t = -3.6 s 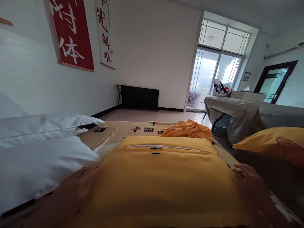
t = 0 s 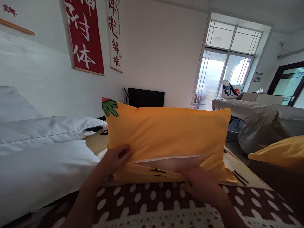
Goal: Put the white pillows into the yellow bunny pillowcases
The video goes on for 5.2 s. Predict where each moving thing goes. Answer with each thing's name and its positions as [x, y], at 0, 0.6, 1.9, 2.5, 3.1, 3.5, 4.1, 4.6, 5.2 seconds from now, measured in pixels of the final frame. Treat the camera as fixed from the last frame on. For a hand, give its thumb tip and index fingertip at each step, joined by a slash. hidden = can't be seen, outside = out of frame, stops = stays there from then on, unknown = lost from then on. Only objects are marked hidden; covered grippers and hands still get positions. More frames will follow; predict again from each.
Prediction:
left hand: [132, 152]/[125, 159] [123, 153]/[121, 154] [125, 152]/[122, 157] [116, 165]/[111, 172] [116, 167]/[111, 173] [137, 169]/[134, 177] [218, 169]/[218, 170] [213, 160]/[216, 163] [214, 164]/[214, 166]
right hand: [183, 183]/[182, 181] [184, 187]/[185, 188] [184, 188]/[185, 192] [208, 157]/[209, 160] [214, 163]/[217, 167] [219, 166]/[222, 171] [218, 164]/[219, 169] [213, 159]/[214, 165] [215, 163]/[217, 170]

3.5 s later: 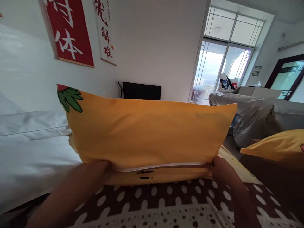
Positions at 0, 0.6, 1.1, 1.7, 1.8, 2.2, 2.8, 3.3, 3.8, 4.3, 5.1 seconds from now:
left hand: [111, 170]/[109, 179] [206, 167]/[206, 167] [201, 158]/[204, 160] [202, 161]/[202, 163] [205, 163]/[204, 162] [204, 166]/[203, 166] [202, 164]/[201, 163] [205, 167]/[204, 163] [201, 164]/[201, 164] stops
right hand: [207, 163]/[210, 167] [207, 161]/[207, 166] [201, 157]/[202, 162] [202, 161]/[205, 167] [202, 162]/[206, 169] [202, 167]/[205, 171] [204, 167]/[206, 171] [201, 162]/[206, 169] [199, 155]/[204, 167] [201, 156]/[207, 165] [203, 158]/[210, 167]

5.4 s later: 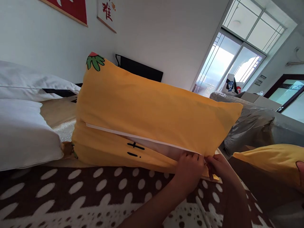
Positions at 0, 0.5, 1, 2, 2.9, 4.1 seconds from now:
left hand: [199, 164]/[199, 163] [201, 165]/[201, 165] [201, 164]/[199, 165] [197, 161]/[198, 161] [188, 159]/[189, 161] [181, 154]/[182, 156]
right hand: [204, 159]/[211, 170] [204, 158]/[210, 169] [204, 160]/[211, 170] [203, 161]/[199, 159] [201, 158]/[200, 159] [191, 160]/[189, 163]

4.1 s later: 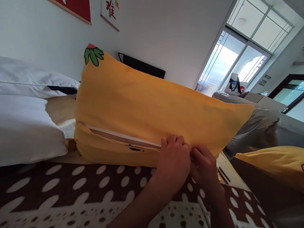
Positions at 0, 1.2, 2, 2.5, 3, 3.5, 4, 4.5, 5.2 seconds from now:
pillow in yellow bunny pillowcase: [152, 120] [152, 120] [150, 120] [146, 120] [150, 120] [149, 121] [145, 122] [150, 127] [157, 128]
left hand: [184, 153]/[185, 156] [178, 154]/[177, 158] [173, 152]/[173, 158] [173, 157]/[173, 161] [168, 152]/[168, 156] [163, 152]/[159, 157] [155, 155]/[152, 160] [156, 155]/[159, 154] [135, 157]/[137, 160]
right hand: [194, 160]/[192, 163] [182, 157]/[180, 156] [181, 157]/[182, 163] [177, 159]/[173, 162] [177, 157]/[177, 164] [174, 157]/[177, 162] [164, 164]/[161, 156] [162, 155]/[154, 158] [157, 161]/[159, 161]

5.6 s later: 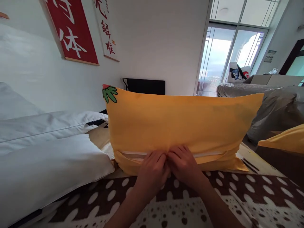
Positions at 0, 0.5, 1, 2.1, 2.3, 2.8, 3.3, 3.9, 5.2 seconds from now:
left hand: [163, 162]/[166, 165] [157, 160]/[159, 164] [148, 159]/[150, 162] [123, 155]/[121, 160] [125, 155]/[124, 160] [124, 151]/[125, 158] [121, 152]/[118, 157] [117, 152]/[113, 159] [140, 155]/[140, 158]

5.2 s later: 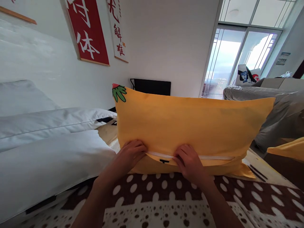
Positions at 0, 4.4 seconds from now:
pillow in yellow bunny pillowcase: [185, 136] [178, 206]
left hand: [146, 152]/[145, 156] [78, 181]/[71, 194]
right hand: [176, 156]/[176, 160] outside

